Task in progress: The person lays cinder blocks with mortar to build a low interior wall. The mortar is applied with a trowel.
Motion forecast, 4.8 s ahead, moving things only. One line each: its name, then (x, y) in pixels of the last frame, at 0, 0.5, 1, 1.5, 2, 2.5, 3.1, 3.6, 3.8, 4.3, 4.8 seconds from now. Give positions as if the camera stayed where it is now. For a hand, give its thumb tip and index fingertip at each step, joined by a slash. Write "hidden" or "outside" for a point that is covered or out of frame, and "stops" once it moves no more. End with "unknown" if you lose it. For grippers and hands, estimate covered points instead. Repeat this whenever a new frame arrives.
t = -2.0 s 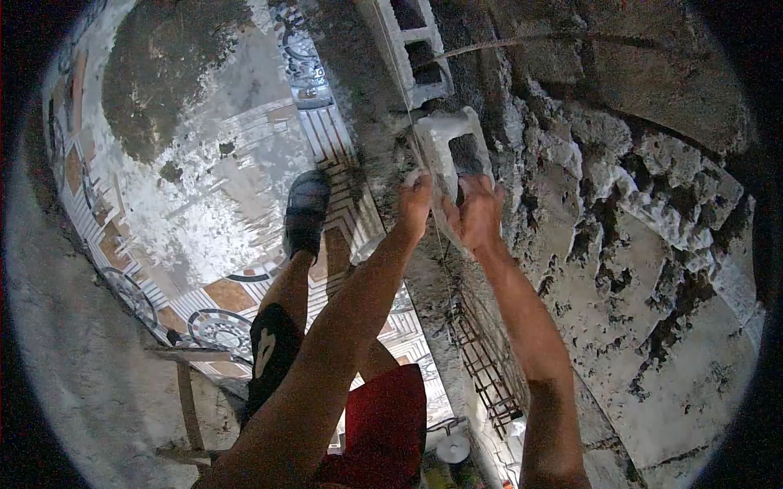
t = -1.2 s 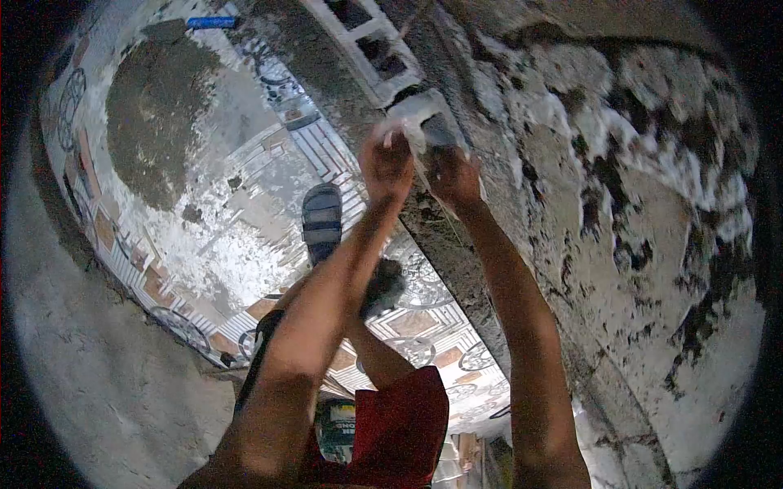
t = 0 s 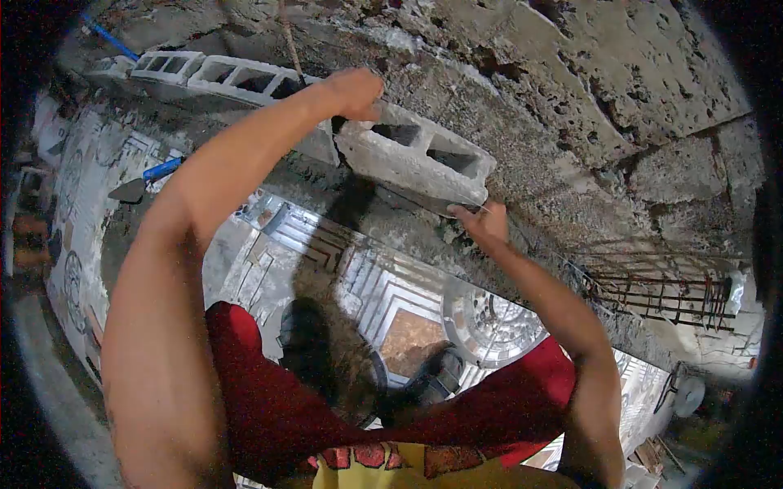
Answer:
left hand: (374, 113)/(367, 93) (377, 118)/(372, 99) (378, 120)/(376, 96) (379, 126)/(367, 106) (383, 127)/(370, 107) (379, 121)/(366, 106) (379, 120)/(366, 111) (380, 120)/(368, 102) (381, 121)/(367, 106) (378, 115)/(367, 108) (392, 102)/(380, 96)
right hand: (453, 208)/(468, 197) (452, 209)/(469, 208) (449, 215)/(468, 207) (447, 215)/(461, 209) (448, 220)/(465, 211) (445, 218)/(462, 202) (449, 218)/(464, 214) (452, 220)/(465, 215) (452, 220)/(463, 211) (448, 220)/(463, 214) (453, 234)/(462, 224)

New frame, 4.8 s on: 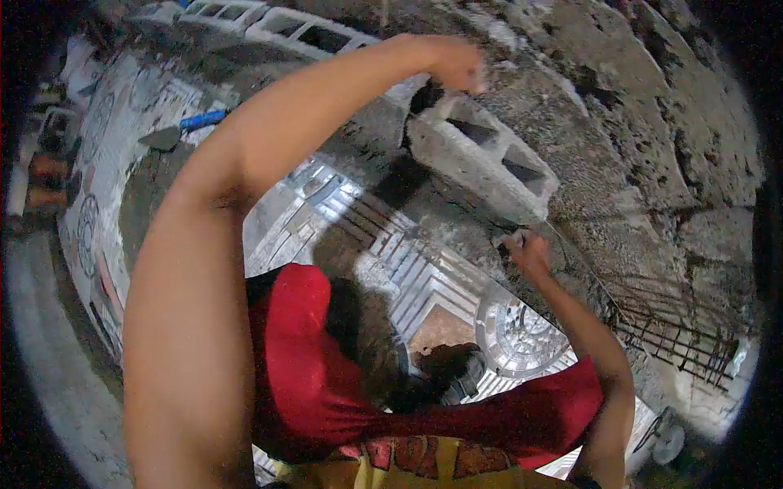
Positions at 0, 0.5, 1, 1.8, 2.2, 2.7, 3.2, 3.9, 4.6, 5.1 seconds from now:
blue-handled trowel: (181, 130) (181, 130) (181, 130) (181, 130) (179, 147) (177, 182) (118, 104) (114, 127) (131, 46) (130, 44)
left hand: (481, 95)/(466, 85) (596, 163)/(589, 168) (256, 480)/(247, 444) (195, 361)/(216, 342) (141, 297)/(155, 283) (40, 295)/(57, 304) (31, 202)/(37, 210) unknown
right hand: (507, 240)/(516, 231) (449, 284)/(448, 278) (483, 440)/(482, 429) (186, 146)/(194, 127) (181, 155)/(185, 141) (158, 202)/(168, 207) (98, 121)/(107, 123) (105, 131)/(110, 130) (128, 46)/(129, 46) (129, 39)/(130, 37)

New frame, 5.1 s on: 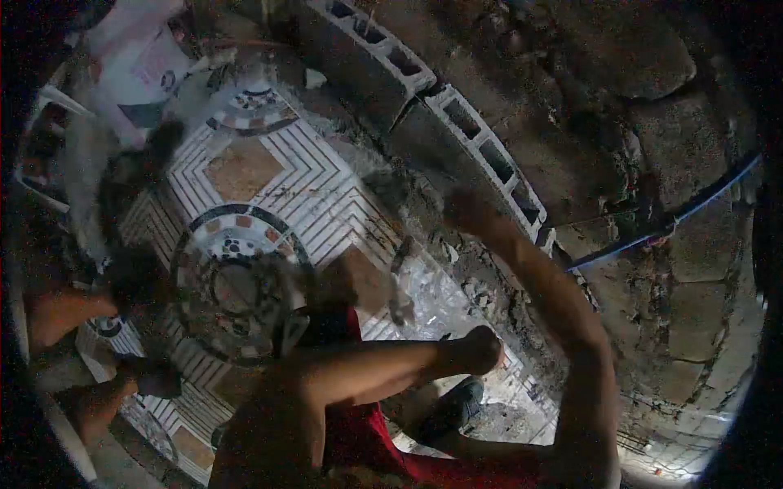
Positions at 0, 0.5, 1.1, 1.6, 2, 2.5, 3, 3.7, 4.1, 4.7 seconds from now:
blue-handled trowel: (431, 202) (425, 191) (472, 228) (338, 107) (325, 123) (357, 143) (452, 200) (528, 301) (545, 358) (534, 436)
left hand: (485, 372)/(481, 365) (481, 376)/(479, 369) (481, 375)/(475, 371) (498, 391)/(489, 384) (487, 383)/(480, 376) (485, 363)/(483, 356) (474, 372)/(474, 364) (463, 370)/(467, 367) (469, 318)/(470, 313) (490, 309)/(502, 294)
right hand: (448, 203)/(453, 201) (439, 201)/(439, 190) (516, 297)/(515, 271) (339, 118)/(340, 100) (342, 129)/(339, 111) (390, 153)/(385, 134) (479, 226)/(474, 211) (534, 321)/(534, 310) (544, 379)/(548, 368) (534, 473)/(540, 463)

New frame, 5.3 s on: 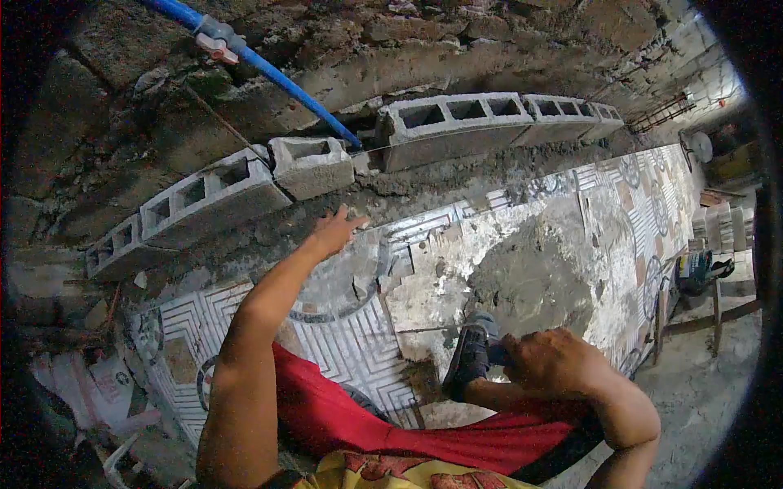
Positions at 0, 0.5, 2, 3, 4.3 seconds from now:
blue-handled trowel: (475, 333) (462, 336) (415, 307) (487, 269) (445, 226)
handful of concrete chips: (357, 220) (332, 212) (126, 319) (481, 80) hidden
left hand: (348, 237)/(361, 218) (338, 220)/(337, 206) (116, 327)/(114, 324) (499, 63)/(480, 69) (391, 274)/(362, 272)
right hand: (511, 374)/(524, 351) (514, 376)/(516, 360) (456, 316)/(448, 301) (512, 279)/(509, 274) (472, 239)/(479, 229)

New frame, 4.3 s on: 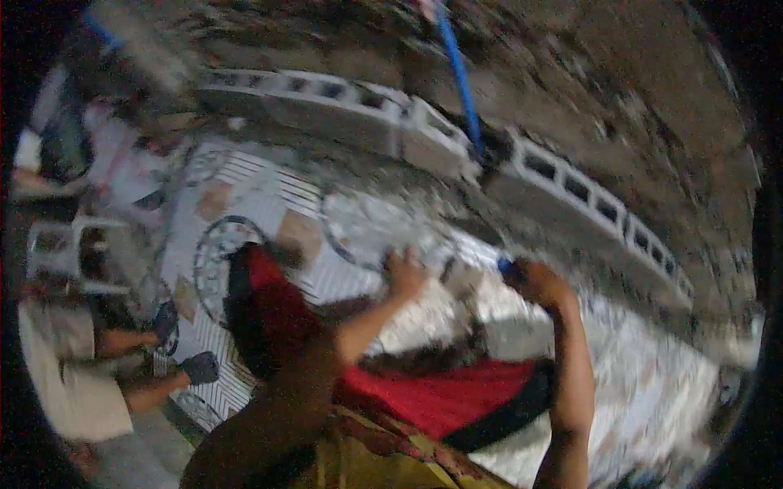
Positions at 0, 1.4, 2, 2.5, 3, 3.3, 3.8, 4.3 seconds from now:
blue-handled trowel: (495, 254) (535, 299) (463, 251) (263, 170) (282, 162) (338, 184) (275, 165) (343, 197)
left hand: (427, 266)/(407, 247) (631, 174)/(629, 177) (406, 337)/(412, 331) (401, 347)/(409, 342) (363, 345)/(371, 341) (389, 325)/(394, 326) (384, 345)/(393, 341) (359, 332)/(362, 327)
right hand: (508, 279)/(518, 278) (538, 325)/(540, 324) (481, 291)/(489, 281) (263, 172)/(274, 180) (285, 164)/(296, 175) (345, 196)/(354, 199) (278, 171)/(294, 176) (342, 204)/(354, 218)

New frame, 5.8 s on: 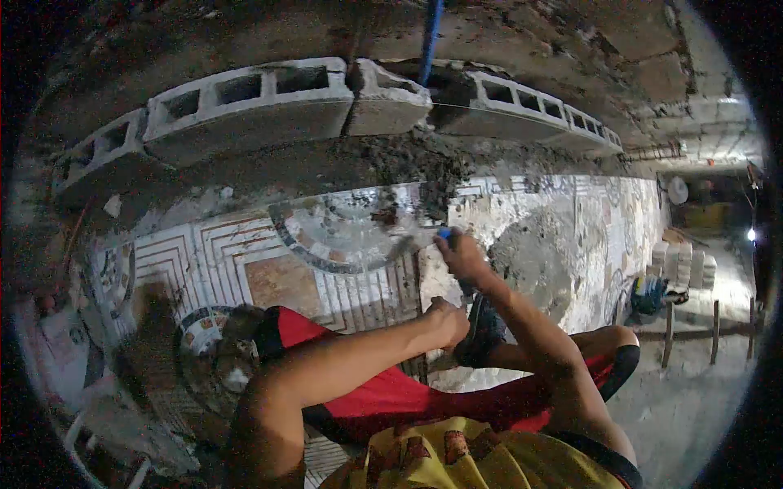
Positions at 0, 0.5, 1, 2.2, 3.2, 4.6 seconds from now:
blue-handled trowel: (438, 224) (420, 198) (415, 244) (461, 162) (511, 143) (457, 203)
left hand: (440, 345)/(447, 336) (442, 340)/(442, 336) (464, 343)/(461, 336) (428, 338)/(430, 331) (441, 324)/(441, 315) (447, 320)/(443, 315)
right hand: (437, 240)/(447, 244) (429, 208)/(433, 209) (428, 259)/(434, 249) (473, 161)/(474, 160) (526, 156)/(527, 153) (478, 208)/(480, 197)

